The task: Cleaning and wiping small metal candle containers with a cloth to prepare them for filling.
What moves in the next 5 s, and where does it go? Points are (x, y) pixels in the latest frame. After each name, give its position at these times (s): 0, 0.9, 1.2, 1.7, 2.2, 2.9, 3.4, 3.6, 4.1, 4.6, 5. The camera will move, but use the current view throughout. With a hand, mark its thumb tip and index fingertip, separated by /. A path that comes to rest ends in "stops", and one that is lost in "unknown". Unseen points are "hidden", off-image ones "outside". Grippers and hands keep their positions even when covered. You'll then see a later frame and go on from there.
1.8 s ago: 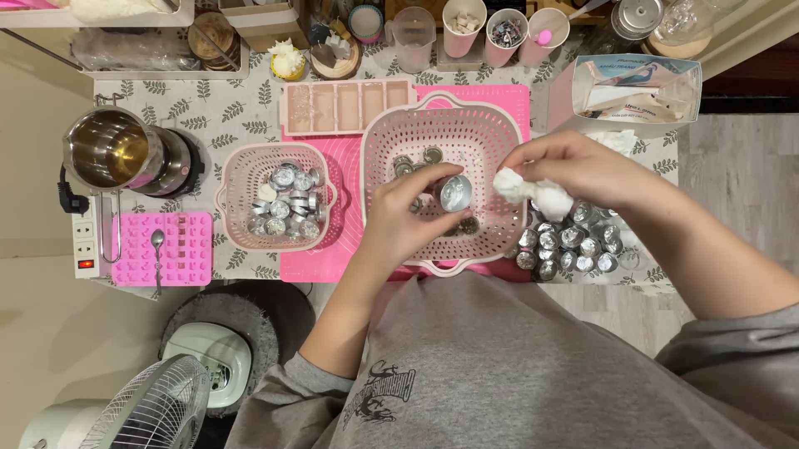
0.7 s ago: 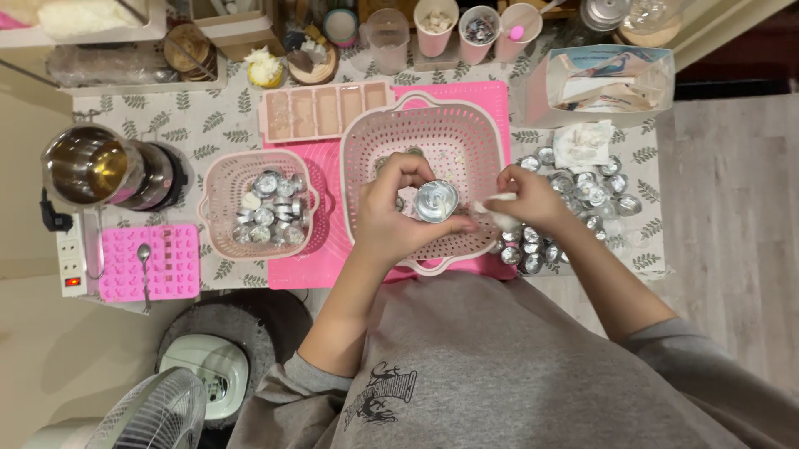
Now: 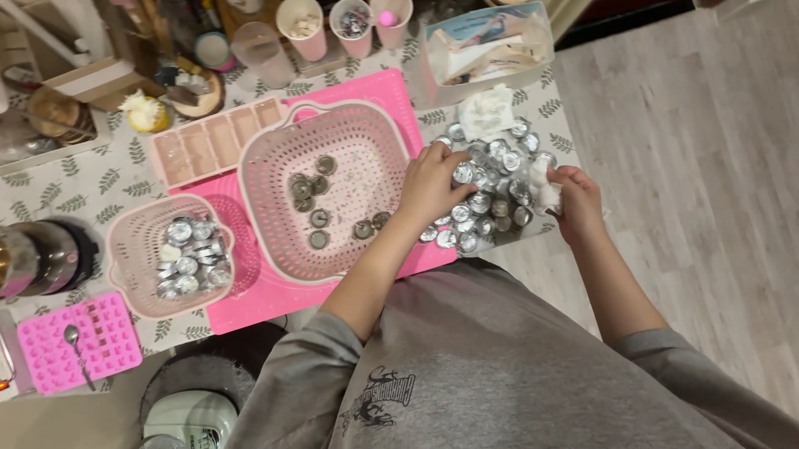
white wiping tissue: (544, 186) (543, 201) (511, 186) (371, 197) (310, 197) (286, 218) (271, 215) (273, 250) (317, 195) (285, 217) (303, 230)
left hand: (474, 189)/(468, 158) (463, 183)/(479, 157) (495, 188)/(492, 163) (348, 202)/(346, 183) (276, 224)/(293, 226) (267, 242)/(176, 189) (233, 227)/(221, 207) (247, 249)/(240, 227) (216, 266)/(223, 218) (286, 250)/(280, 224) (255, 227)/(219, 202)
right hand: (551, 172)/(557, 175) (552, 186)/(552, 185) (519, 172)/(506, 163) (393, 182)/(387, 180) (346, 191)/(340, 183) (332, 213)/(318, 159) (353, 173)/(323, 147) (317, 209)/(314, 149) (326, 196)/(322, 142) (324, 185)/(322, 123) (332, 201)/(331, 202)

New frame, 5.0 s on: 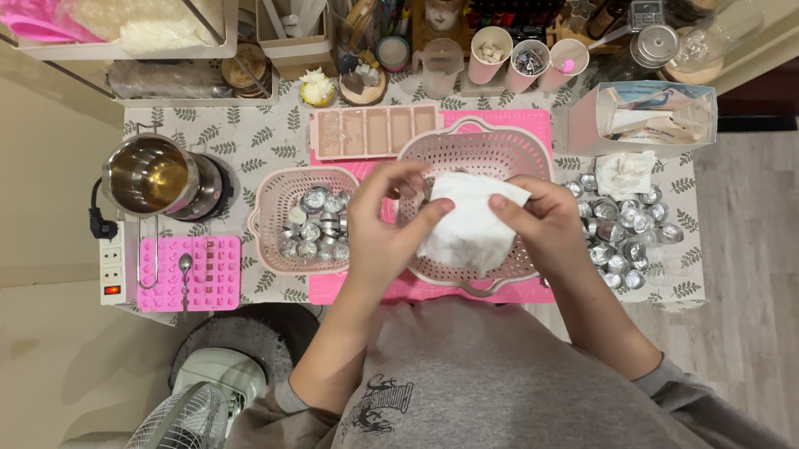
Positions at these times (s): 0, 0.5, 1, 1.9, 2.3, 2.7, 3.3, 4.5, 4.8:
white wiping tissue: (471, 220) (430, 206) (420, 233) (441, 201) (443, 198) (446, 199) (447, 200) (471, 229) (471, 230)
small aluminium tealight cup: hidden hidden hidden hidden hidden hidden (355, 200) (455, 202) (454, 207)
left hand: (448, 203)/(425, 170) (413, 200)/(416, 196) (406, 225)/(411, 241) (347, 229)/(340, 207) (344, 227)/(340, 209) (341, 221)/(335, 200) (364, 214)/(352, 187) (461, 213)/(463, 190) (461, 208)/(463, 193)
right hand: (495, 203)/(489, 204) (436, 198)/(426, 197) (406, 208)/(388, 216) (434, 195)/(431, 198) (436, 192)/(435, 197) (439, 193)/(435, 196) (440, 193)/(433, 195) (474, 227)/(460, 204) (467, 221)/(456, 229)

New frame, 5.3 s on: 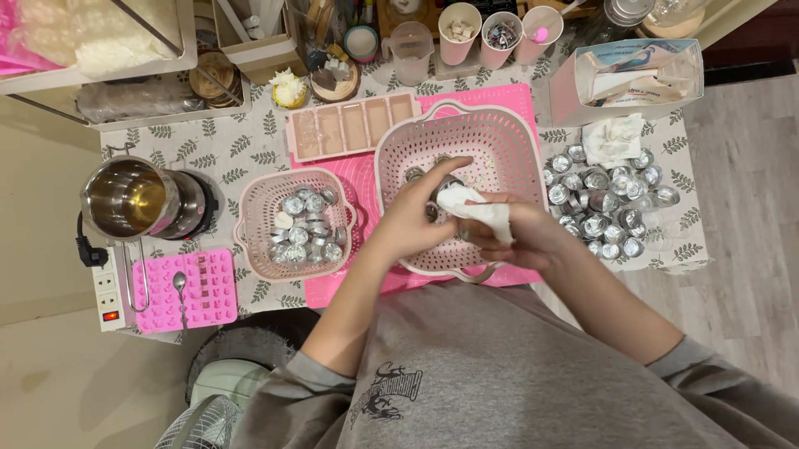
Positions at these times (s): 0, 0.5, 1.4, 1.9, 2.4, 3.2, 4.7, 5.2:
white wiping tissue: (477, 211) (467, 219) (479, 217) (460, 238) (494, 217) (503, 222) (541, 212) (573, 182)
small aluminium tealight cup: (449, 192) (445, 188) (452, 193) (453, 190) (462, 195) (469, 197) (447, 183) (460, 201)
left hand: (460, 222)/(460, 162) (437, 157)/(458, 178) (436, 177)/(474, 155) (448, 151)/(483, 161) (443, 177)/(480, 167) (445, 169)/(484, 157) (411, 153)/(453, 162) (423, 159)/(473, 181)
right hand: (477, 198)/(461, 209) (473, 226)/(457, 196) (477, 202)/(465, 218) (456, 224)/(448, 223) (490, 204)/(489, 221) (501, 206)/(500, 220) (538, 196)/(524, 213) (574, 178)/(557, 155)

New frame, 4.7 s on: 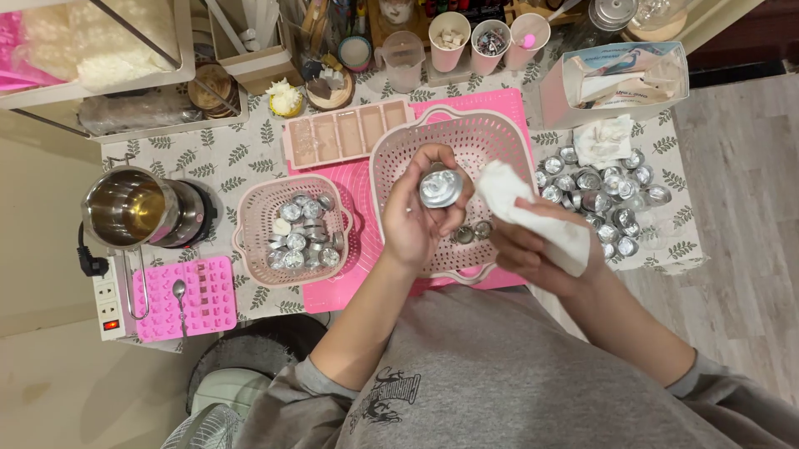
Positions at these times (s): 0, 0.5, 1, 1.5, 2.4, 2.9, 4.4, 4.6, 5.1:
white wiping tissue: (533, 216) (564, 186) (592, 186) (706, 214) (721, 260) (697, 241) (419, 208) (414, 205) (380, 219)
small aluminium tealight cup: (441, 188) (454, 205) (485, 208) (551, 189) (541, 186) (531, 185) hidden hidden hidden
left hand: (406, 159)/(447, 167) (417, 165)/(466, 185) (451, 178)/(490, 184) (537, 177)/(550, 179) (544, 173)/(536, 175) (534, 181)/(530, 177) (418, 216)/(411, 200) (400, 219)/(391, 208) (366, 224)/(353, 210)
right hand: (530, 200)/(517, 217) (565, 182)/(549, 160) (589, 181)/(572, 169) (711, 207)/(688, 196) (726, 251)/(705, 249) (702, 233)/(681, 232) (419, 224)/(408, 203) (411, 202)/(401, 199) (384, 231)/(380, 221)

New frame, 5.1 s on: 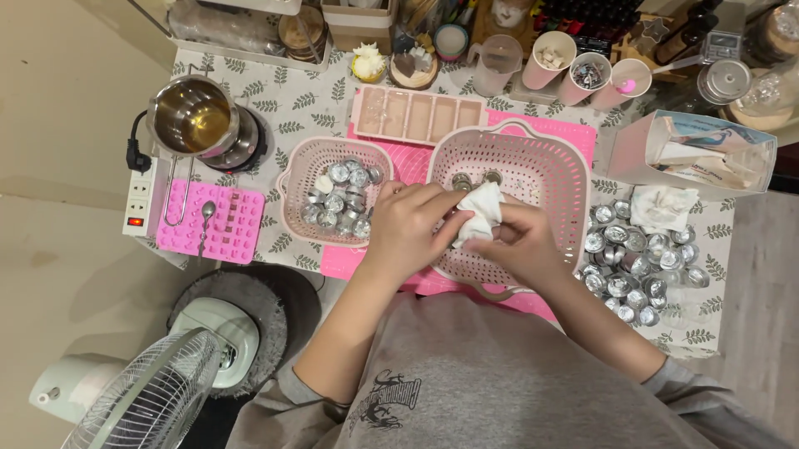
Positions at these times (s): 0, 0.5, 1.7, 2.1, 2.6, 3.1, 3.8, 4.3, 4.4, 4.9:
white wiping tissue: (478, 213) (448, 222) (479, 190) (498, 188) (493, 198) (495, 199) (495, 201) (503, 205) stops
tealight cup with white wax: hidden hidden (421, 177) (413, 167) (376, 180) stops
small aluminium tealight cup: hidden hidden hidden hidden hidden (380, 209) (459, 196) (490, 203) (492, 202) (496, 197)
left hand: (470, 213)/(463, 196) (424, 229)/(422, 225) (430, 198)/(433, 163) (424, 188)/(419, 157) (376, 196)/(378, 170) (377, 225)/(381, 205) (443, 177)/(473, 193) (482, 173)/(502, 201) (486, 172)/(504, 199) (486, 177)/(500, 186)
right hand: (473, 225)/(467, 215) (444, 233)/(442, 236) (481, 191)/(471, 203) (497, 192)/(488, 195) (493, 201)/(488, 212) (494, 200)/(486, 210) (492, 215)/(484, 199) (507, 225)/(503, 205) (510, 220)/(504, 202) (501, 218)/(503, 212)

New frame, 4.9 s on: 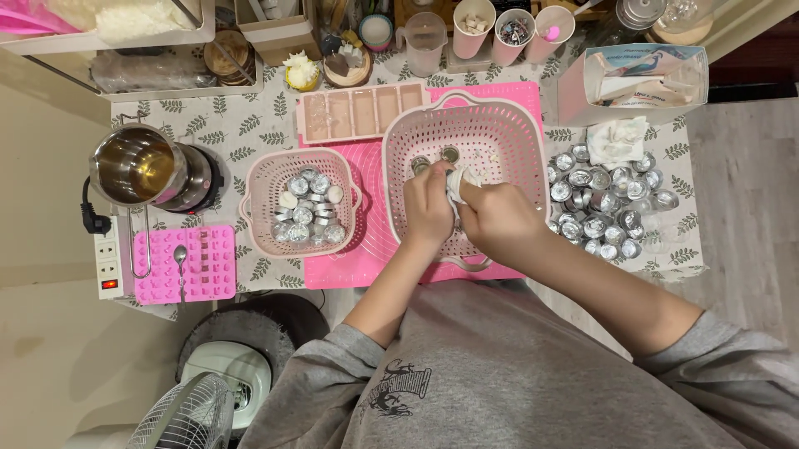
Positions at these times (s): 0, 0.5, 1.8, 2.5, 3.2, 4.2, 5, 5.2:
white wiping tissue: (459, 186) (465, 221) (477, 215) (491, 214) (515, 191) (461, 218) (516, 163) (530, 162)
small aluminium tealight cup: (453, 185) (461, 207) (473, 193) (456, 188) (441, 184) hidden (458, 192) (466, 193)
left hand: (437, 168)/(455, 172) (453, 193)/(462, 199) (463, 179)/(473, 190) (481, 178)/(481, 186) (421, 163)/(453, 169) (449, 177)/(455, 191) (451, 167)/(470, 178) (460, 188)/(481, 177)
right hand: (463, 204)/(464, 198) (460, 217)/(463, 226) (481, 209)/(485, 221) (489, 209)/(488, 223) (520, 187)/(516, 203) (460, 216)/(466, 229) (524, 180)/(507, 184) (531, 180)/(523, 175)

